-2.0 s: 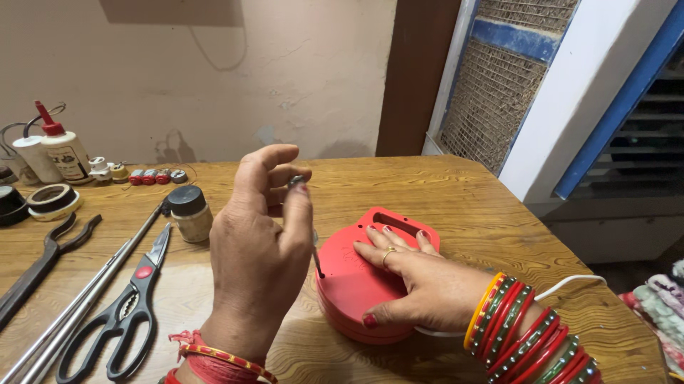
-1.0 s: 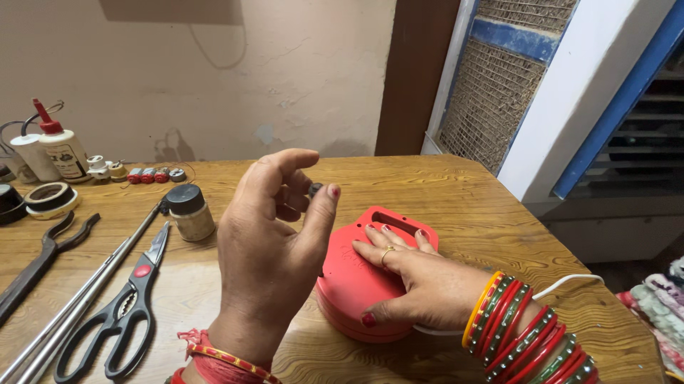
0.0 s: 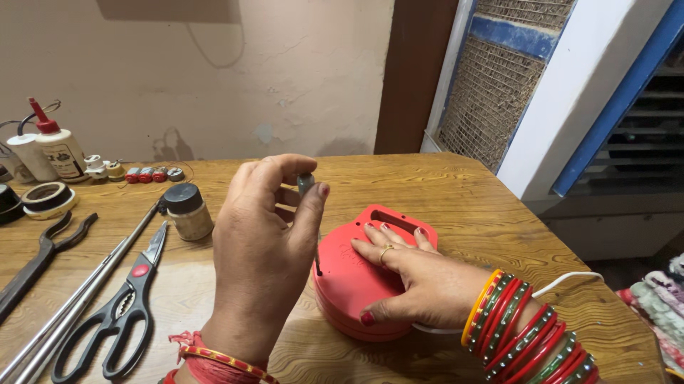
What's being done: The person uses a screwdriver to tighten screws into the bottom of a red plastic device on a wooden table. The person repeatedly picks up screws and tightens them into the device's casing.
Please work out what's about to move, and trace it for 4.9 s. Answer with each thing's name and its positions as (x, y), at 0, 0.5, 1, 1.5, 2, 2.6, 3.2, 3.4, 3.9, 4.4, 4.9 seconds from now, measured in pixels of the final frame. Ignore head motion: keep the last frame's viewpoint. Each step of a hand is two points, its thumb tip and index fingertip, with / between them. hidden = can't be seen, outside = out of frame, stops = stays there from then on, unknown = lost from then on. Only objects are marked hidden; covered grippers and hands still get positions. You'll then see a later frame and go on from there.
red plastic extension cord reel: (370, 275) (370, 270) (372, 272) (374, 267) (388, 265) (394, 264) (387, 259) (394, 259) (394, 258) (388, 257) (388, 261)
clear blue-handled screwdriver: (310, 208) (230, 248) (229, 311) (234, 300) (239, 290) stops
left hand: (320, 187)/(309, 166) (240, 170)/(220, 151) (240, 258)/(233, 249) (300, 218)/(289, 224) (358, 283)/(322, 284) (350, 258)/(329, 249) (329, 226)/(322, 232) (337, 230)/(326, 242) (338, 228)/(328, 242) (351, 229)/(333, 233) (365, 236)/(335, 216)
right hand: (367, 318)/(354, 239) (365, 314)/(355, 236) (357, 308)/(367, 237) (352, 292)/(365, 232) (439, 224)/(447, 211) (441, 248)/(452, 247) (436, 289)/(458, 291) (443, 292)/(474, 292) (455, 251)/(466, 247) (388, 283)/(399, 227) (389, 289)/(415, 237)

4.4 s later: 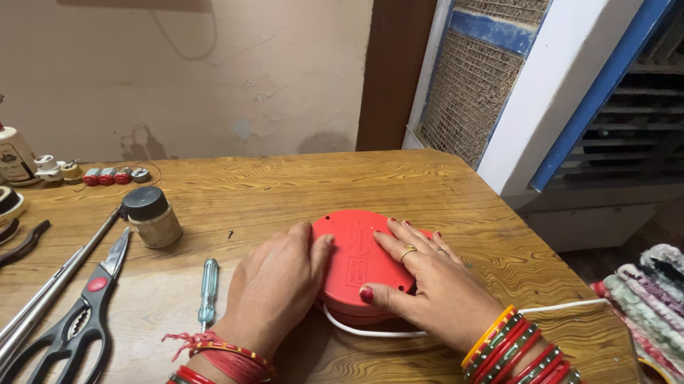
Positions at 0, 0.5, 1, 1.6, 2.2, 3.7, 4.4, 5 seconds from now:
white power cord: (395, 335) (395, 335) (395, 335) (395, 335) (395, 335) (370, 348) (369, 350) (323, 318)
left hand: (327, 236)/(308, 240) (342, 243)/(311, 222) (314, 249)/(320, 234) (316, 266)/(324, 240) (318, 269)/(323, 244) (311, 359)/(310, 339) (316, 349)/(324, 337) (406, 366)/(394, 363)
right hand: (367, 292)/(378, 231) (368, 298)/(394, 241) (364, 299)/(381, 234) (348, 303)/(377, 231) (352, 308)/(364, 232) (347, 309)/(353, 235) stops

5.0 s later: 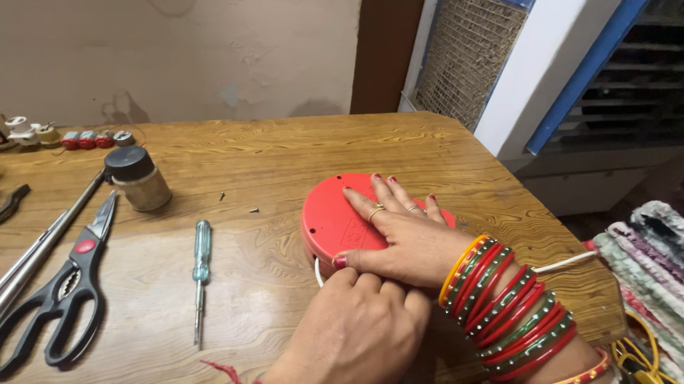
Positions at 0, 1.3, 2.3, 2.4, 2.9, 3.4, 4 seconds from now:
white power cord: (318, 275) (289, 279) (296, 298) (298, 301) (261, 253) (268, 294) (205, 240)
left hand: (402, 319)/(390, 316) (233, 294)/(237, 284) (260, 291)/(244, 281) (268, 289)/(254, 278) (309, 299)/(305, 290) (202, 282)/(200, 288) (288, 294)/(297, 281)
right hand: (342, 265)/(350, 191) (337, 263)/(352, 190) (341, 293)/(351, 185) (339, 294)/(348, 183) (336, 297)/(350, 183) (337, 300)/(350, 185) (350, 295)/(353, 188)

